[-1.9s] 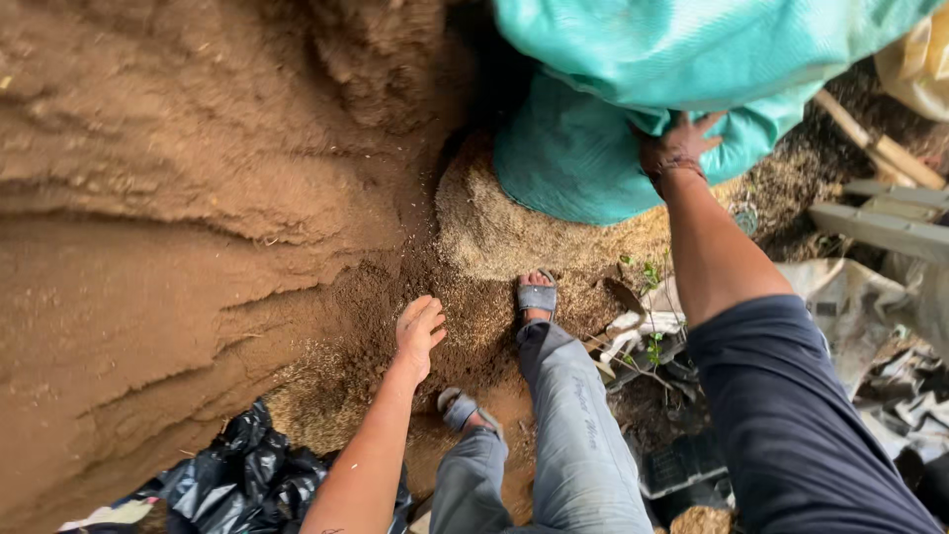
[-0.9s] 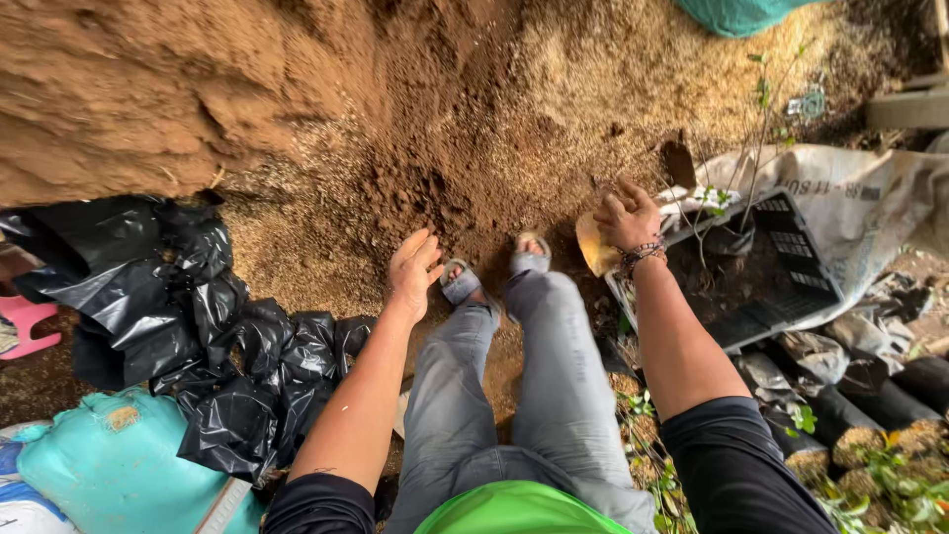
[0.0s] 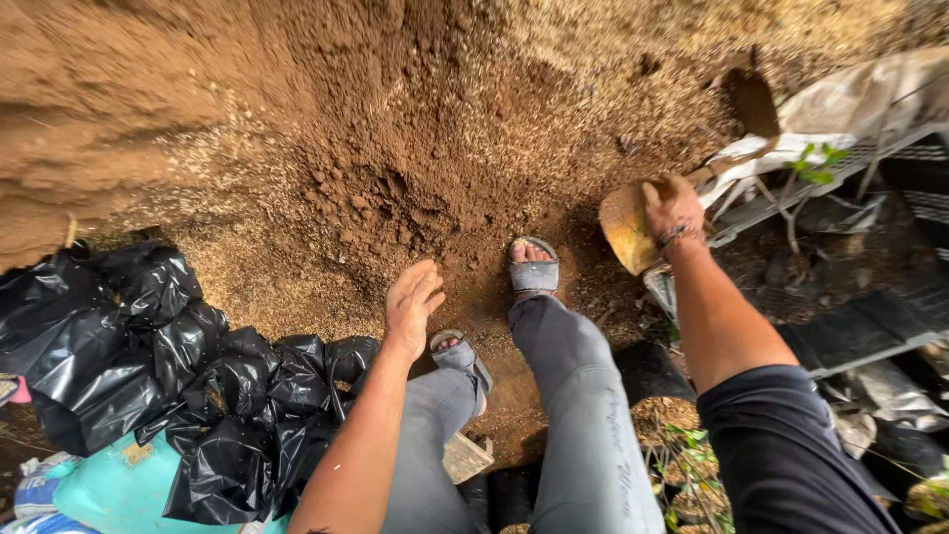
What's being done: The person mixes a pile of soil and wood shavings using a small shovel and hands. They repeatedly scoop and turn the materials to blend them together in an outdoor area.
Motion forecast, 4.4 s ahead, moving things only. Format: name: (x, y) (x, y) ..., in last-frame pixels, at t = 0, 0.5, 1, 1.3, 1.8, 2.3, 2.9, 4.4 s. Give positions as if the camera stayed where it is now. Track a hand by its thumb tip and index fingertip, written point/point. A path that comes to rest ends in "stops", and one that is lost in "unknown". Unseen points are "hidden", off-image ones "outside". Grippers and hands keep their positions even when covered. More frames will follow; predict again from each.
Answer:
short hoe with wooden handle: (741, 151) (741, 151) (727, 195) (682, 164) (571, 132) (607, 187) (606, 245) (606, 245)
left hand: (431, 276)/(431, 263) (446, 254)/(435, 237) (445, 248)/(433, 230) (450, 243)/(421, 220) (440, 238)/(417, 211) (418, 216)/(370, 206) (422, 201)/(353, 204) (443, 230)/(395, 196)
right hand: (641, 187)/(664, 177) (564, 231)/(591, 223) (651, 216)/(665, 225) (628, 193)/(641, 197) (554, 146)/(570, 127) (595, 214)/(609, 205) (716, 5)/outside (573, 228)/(587, 205)

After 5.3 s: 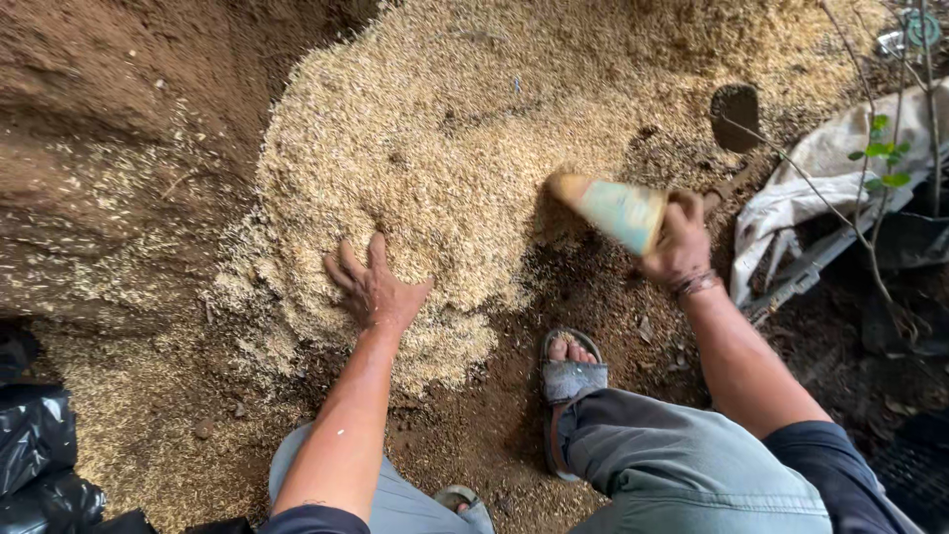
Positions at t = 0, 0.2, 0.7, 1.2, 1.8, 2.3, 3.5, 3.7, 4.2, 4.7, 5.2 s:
yellow plastic scoop: (615, 212) (591, 193) outside (614, 125) (567, 200) (573, 203) (474, 206) (609, 220) (584, 242) (430, 247) (666, 337)
left hand: (435, 288)/(378, 240) (431, 286)/(374, 239) (431, 286)/(368, 238) (429, 290)/(370, 241) (433, 289)/(379, 253) (397, 302)/(340, 289) (370, 292)/(337, 290) (385, 326)/(349, 356) (387, 333)/(382, 350) (380, 294)/(378, 297) (383, 290)/(329, 318)
right hand: (639, 234)/(665, 206) (600, 221)/(643, 180) outside (650, 117)/(646, 116) (568, 242)/(568, 222) (616, 217)/(646, 154) (537, 226)/(554, 143) (640, 224)/(676, 159) (606, 244)/(608, 240) (500, 247)/(501, 173) (713, 340)/(721, 314)

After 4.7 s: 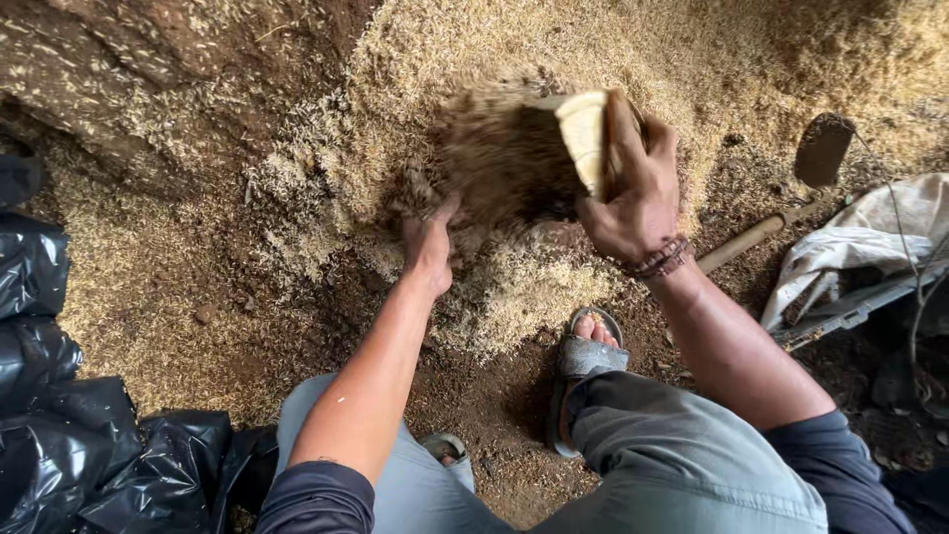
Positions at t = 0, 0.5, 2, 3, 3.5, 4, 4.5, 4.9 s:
yellow plastic scoop: (575, 145) (725, 317) (650, 48) (619, 208) (563, 117) (488, 195) (701, 180) (573, 56)
left hand: (455, 204)/(438, 214) (453, 204)/(385, 221) (450, 245)/(380, 240) (454, 251)/(386, 262) (430, 245)/(371, 241) (422, 226)/(360, 233) (442, 236)/(361, 233) (427, 269)/(365, 234)
right hand: (601, 185)/(645, 102) (752, 339)/(766, 317) (644, 80)/(668, 11) (634, 224)/(633, 198) (593, 105)/(608, 32) (528, 213)/(477, 183) (735, 178)/(752, 135) (606, 43)/(601, 4)

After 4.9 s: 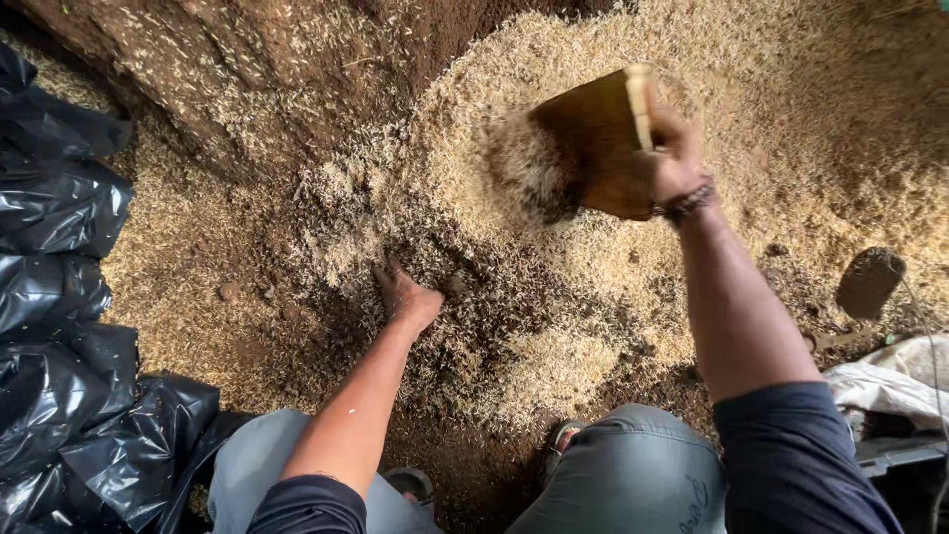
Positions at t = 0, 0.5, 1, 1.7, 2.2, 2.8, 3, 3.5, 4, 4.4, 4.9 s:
yellow plastic scoop: (601, 144) (685, 244) (663, 288) (583, 165) (769, 267) (664, 266) (654, 338) (559, 291) (532, 134) (567, 242) (585, 357)
left hand: (430, 302)/(383, 256) (427, 303)/(379, 256) (429, 305)/(384, 269) (420, 304)/(396, 290) (424, 307)/(386, 282) (397, 268)/(363, 262) (372, 288)/(323, 307) (410, 286)/(405, 307) (390, 269)/(376, 262) (380, 264)/(334, 269) (378, 291)/(342, 309)
right hand: (632, 139)/(635, 105) (711, 255)/(721, 215) (663, 300)/(667, 292) (600, 190)/(602, 141) (800, 275)/(806, 251) (709, 298)/(740, 233) (688, 364)/(722, 302) (550, 307)/(571, 250) (518, 155)/(552, 88) (584, 251)/(600, 213) (601, 355)/(612, 318)

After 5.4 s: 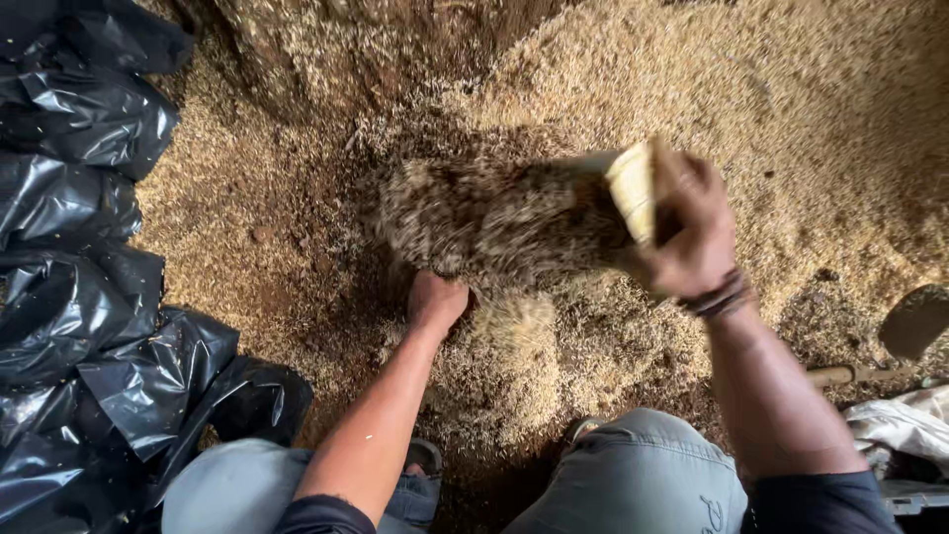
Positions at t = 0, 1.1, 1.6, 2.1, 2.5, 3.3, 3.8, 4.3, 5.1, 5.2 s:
yellow plastic scoop: (620, 200) (502, 104) (627, 248) (611, 353) (591, 285) (704, 272) (697, 303) (620, 350) (720, 314) (730, 385)
left hand: (467, 274)/(421, 269) (436, 270)/(408, 231) (382, 232)/(346, 234) (401, 256)/(369, 274) (424, 256)/(431, 258) (407, 233)/(374, 253) (448, 220)/(450, 224) (440, 249)/(399, 263) (452, 197)/(417, 188) (452, 198)/(402, 189)
right hand: (643, 229)/(675, 150) (518, 152)/(511, 55) (645, 265)/(672, 196) (632, 355)/(658, 315) (592, 313)/(621, 248) (733, 302)/(785, 237) (714, 351)/(780, 298) (632, 353)/(637, 330) (748, 356)/(837, 308) (767, 419)/(849, 382)

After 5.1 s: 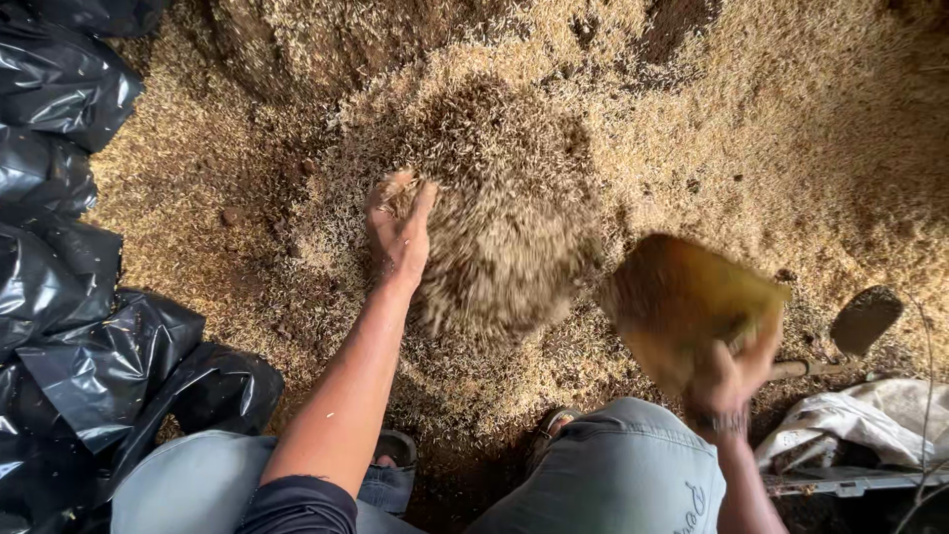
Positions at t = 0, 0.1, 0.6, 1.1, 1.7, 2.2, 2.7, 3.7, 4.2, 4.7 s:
yellow plastic scoop: (691, 309) (699, 378) (659, 330) (626, 207) (629, 254) (609, 378) (600, 291) (688, 292) (624, 249) (862, 189)
left hand: (431, 190)/(395, 181) (431, 192)/(379, 181) (503, 240)/(429, 217) (453, 230)/(459, 215) (384, 255)/(338, 254) (386, 303)/(367, 335) (450, 225)/(433, 224) (391, 253)/(367, 265) (468, 238)/(439, 241) (455, 241)/(389, 230)
right hand: (717, 349)/(798, 302) (732, 409)/(807, 372) (655, 346)/(696, 332) (642, 259)/(704, 193) (637, 283)/(696, 236) (620, 403)/(632, 372) (593, 313)/(623, 251) (705, 305)/(709, 294) (636, 289)/(705, 218) (807, 208)/(918, 176)

